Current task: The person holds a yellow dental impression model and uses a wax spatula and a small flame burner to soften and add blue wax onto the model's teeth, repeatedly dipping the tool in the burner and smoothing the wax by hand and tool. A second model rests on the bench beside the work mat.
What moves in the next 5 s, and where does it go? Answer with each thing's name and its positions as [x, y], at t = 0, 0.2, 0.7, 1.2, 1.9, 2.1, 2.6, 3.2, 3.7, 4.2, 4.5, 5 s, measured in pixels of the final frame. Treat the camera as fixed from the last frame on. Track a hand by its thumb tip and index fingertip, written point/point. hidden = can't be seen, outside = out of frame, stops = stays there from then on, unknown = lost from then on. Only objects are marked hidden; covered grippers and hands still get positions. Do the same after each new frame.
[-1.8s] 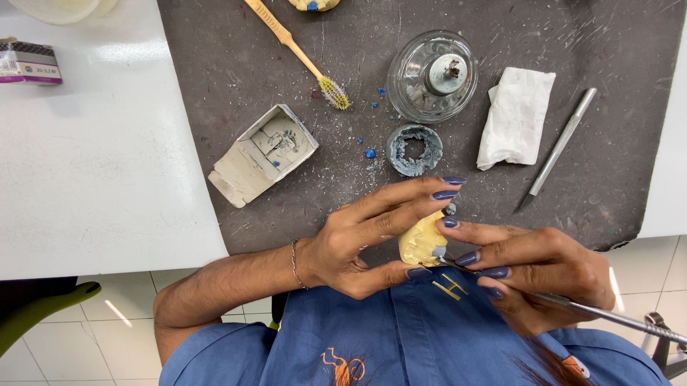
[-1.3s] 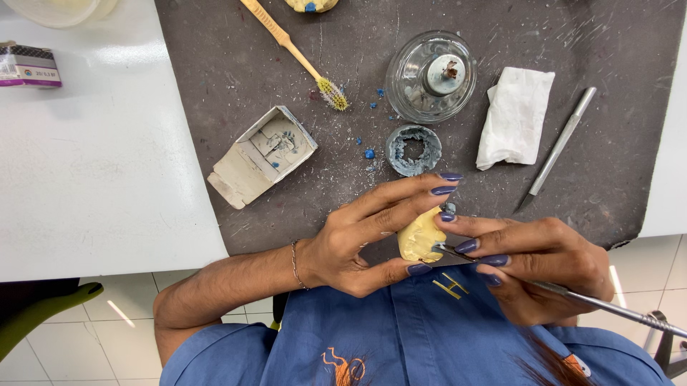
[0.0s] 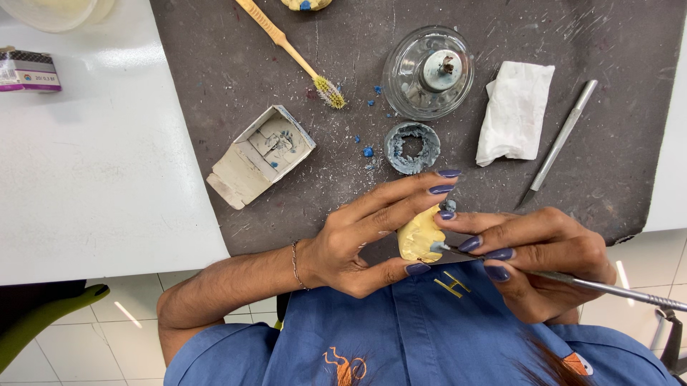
yellow dental model with gray-blue wax tooth: [421, 237] [421, 237] [420, 236] [416, 221] [420, 227] [420, 230] [420, 235] [415, 236] stops
double-ended metal wax spatula: [569, 280] [569, 278] [569, 294] [602, 258] [569, 260] [568, 279] [571, 279] [566, 288] [563, 288] [563, 277] [565, 283] [566, 275]
left hand: [417, 268]/[433, 200] [419, 269]/[435, 200] [418, 268]/[432, 201] [412, 261]/[425, 193] [422, 270]/[422, 183] [420, 272]/[421, 186] [420, 278]/[422, 195] [416, 275]/[415, 198] [414, 272]/[414, 198] [415, 274]/[417, 196] [414, 273]/[417, 200] [414, 275]/[418, 203]
right hand: [498, 266]/[503, 264] [500, 264]/[505, 261] [472, 272]/[487, 268] [538, 231]/[572, 223] [533, 256]/[540, 232] [502, 268]/[518, 252] [504, 268]/[513, 255] [476, 279]/[486, 263] [468, 270]/[482, 262] [487, 266]/[493, 258] [483, 273]/[485, 261] [492, 263]/[500, 254]

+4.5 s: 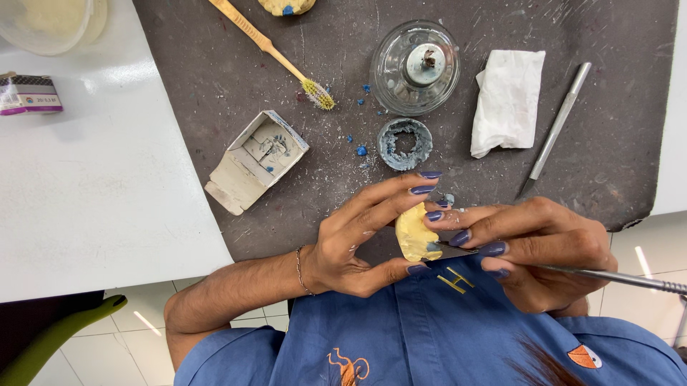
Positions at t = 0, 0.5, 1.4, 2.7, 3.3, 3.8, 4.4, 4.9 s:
yellow dental model with gray-blue wax tooth: [416, 232] [418, 233] [393, 211] [407, 213] [405, 211] [428, 218] [428, 233] [425, 231]
double-ended metal wax spatula: [574, 271] [575, 264] [583, 219] [530, 300] [518, 289] [576, 252] [569, 272] [560, 316]
left hand: [420, 269]/[418, 196] [421, 271]/[419, 199] [416, 239]/[400, 184] [424, 241]/[421, 194] [420, 237]/[419, 185] [421, 253]/[422, 176] [424, 277]/[426, 203] [431, 279]/[430, 211]
right hand: [490, 266]/[491, 254] [498, 255]/[506, 245] [548, 215]/[546, 197] [451, 267]/[466, 253] [448, 257]/[470, 243] [543, 267]/[554, 232] [497, 248]/[532, 237] [477, 306]/[509, 279]

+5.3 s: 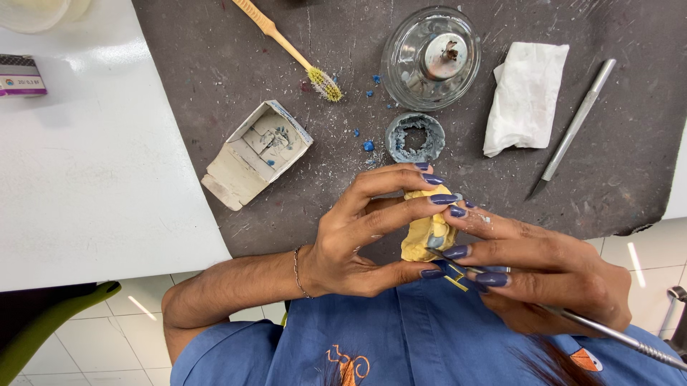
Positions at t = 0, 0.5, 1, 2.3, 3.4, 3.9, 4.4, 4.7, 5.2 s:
yellow dental model with gray-blue wax tooth: [427, 228] [427, 229] [425, 232] [423, 231] [426, 225] [425, 227] [425, 227] [425, 250] [419, 269]
double-ended metal wax spatula: [560, 312] [563, 302] [566, 300] [556, 298] [556, 295] [562, 289] [563, 292] [606, 271] [609, 295]
left hand: [431, 275]/[434, 207] [426, 277]/[431, 209] [426, 279]/[431, 215] [422, 279]/[427, 209] [429, 267]/[431, 202] [426, 268]/[432, 207] [426, 274]/[432, 207] [404, 274]/[436, 221] [387, 271]/[445, 248]
right hand: [480, 299]/[511, 281] [476, 297]/[485, 275] [481, 293]/[518, 271] [477, 293]/[503, 272] [475, 289]/[487, 268] [475, 281]/[519, 256] [517, 279]/[533, 261] [545, 244]/[583, 239] [581, 270]/[521, 238]

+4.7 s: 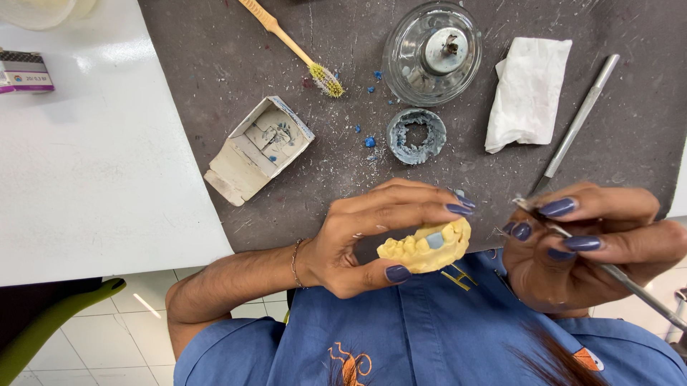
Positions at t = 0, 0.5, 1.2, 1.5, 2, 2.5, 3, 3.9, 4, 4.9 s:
yellow dental model with gray-blue wax tooth: [427, 248] [421, 266] [414, 247] [418, 254] [421, 253] [420, 255] [407, 252] [405, 242] [404, 239] [391, 167]
double-ended metal wax spatula: [611, 269] [613, 294] [573, 258] [572, 279] [570, 287] [567, 302] [566, 278] [569, 292] [593, 264] [362, 160]
left hand: [407, 271]/[438, 218] [389, 268]/[447, 246] [435, 288]/[421, 208] [432, 287]/[428, 223] [425, 260]/[434, 267] [424, 260]/[429, 271] [420, 266]/[411, 240] [418, 270]/[407, 222] [418, 275]/[398, 219] [342, 153]/[417, 138]
right hand: [549, 242]/[588, 237] [585, 269]/[524, 237] [514, 250]/[554, 233] [501, 270]/[527, 255] [483, 264]/[504, 256] [470, 272]/[518, 259] [487, 262]/[542, 248] [484, 264]/[505, 254] [477, 250]/[495, 244] [529, 156]/[579, 150]

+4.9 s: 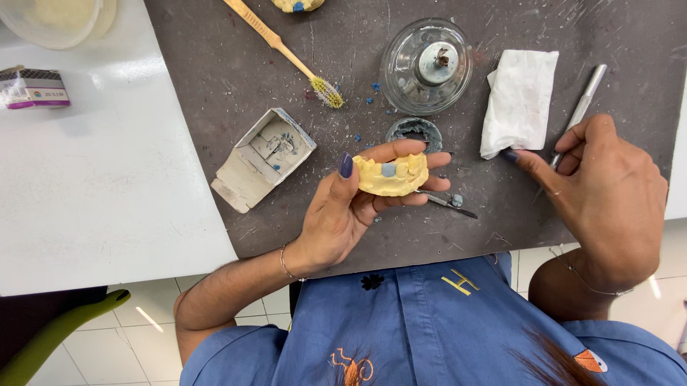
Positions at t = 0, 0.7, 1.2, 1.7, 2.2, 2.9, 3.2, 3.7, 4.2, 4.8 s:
yellow dental model with gray-blue wax tooth: [391, 175] [411, 175] [419, 198] [425, 201] [427, 202] [427, 205] [428, 204] [425, 203] [427, 224] [416, 229]
silver craft knife: [573, 124] [652, 127] [572, 270] [536, 305] [518, 310] [506, 311] [504, 310] [510, 307] [532, 329] [565, 309]
left hand: [342, 161]/[416, 147] [388, 196]/[428, 136] [397, 232]/[423, 157] [401, 238]/[428, 162] [405, 242]/[427, 167] [409, 245]/[425, 168] [406, 247]/[426, 171] [409, 245]/[426, 167] [422, 274]/[424, 191] [421, 261]/[409, 190]
right hand: [527, 163]/[576, 156] [600, 153]/[619, 136] [502, 236]/[547, 216] [470, 278]/[531, 268] [463, 274]/[505, 268] [448, 283]/[490, 277] [448, 284]/[480, 277] [467, 258]/[541, 264] [474, 310]/[529, 304] [503, 296]/[540, 276]

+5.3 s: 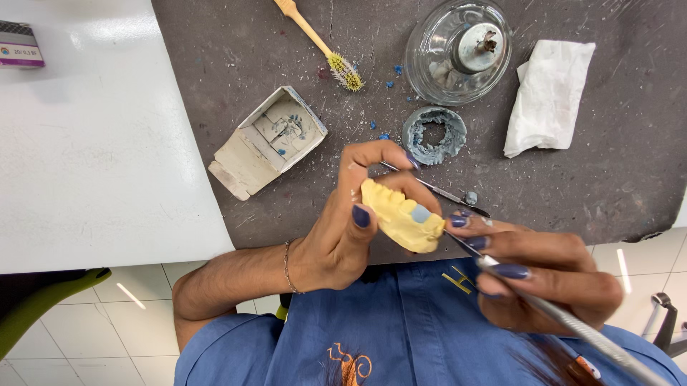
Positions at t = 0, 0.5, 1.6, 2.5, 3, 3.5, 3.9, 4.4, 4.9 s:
yellow dental model with gray-blue wax tooth: [401, 218] [408, 240] [404, 242] [411, 245] [420, 248] [423, 247] stops
silver craft knife: [550, 310] [569, 278] [550, 310] [549, 322] [566, 311] [571, 306] [560, 308] [561, 305] [559, 289]
left hand: [363, 217]/[402, 168] [385, 223]/[457, 195] [390, 220]/[453, 212] [395, 227]/[456, 212] [403, 229]/[469, 212] [403, 232]/[474, 212] [401, 229]/[468, 205] [416, 229]/[472, 205] [414, 225]/[470, 203]
right hand: [481, 294]/[535, 278] [497, 278]/[513, 255] [467, 291]/[489, 278] [468, 298]/[512, 283] [484, 302]/[491, 294] [489, 297]/[513, 277] [492, 293]/[545, 277] [498, 293]/[546, 277] [511, 284]/[537, 266]

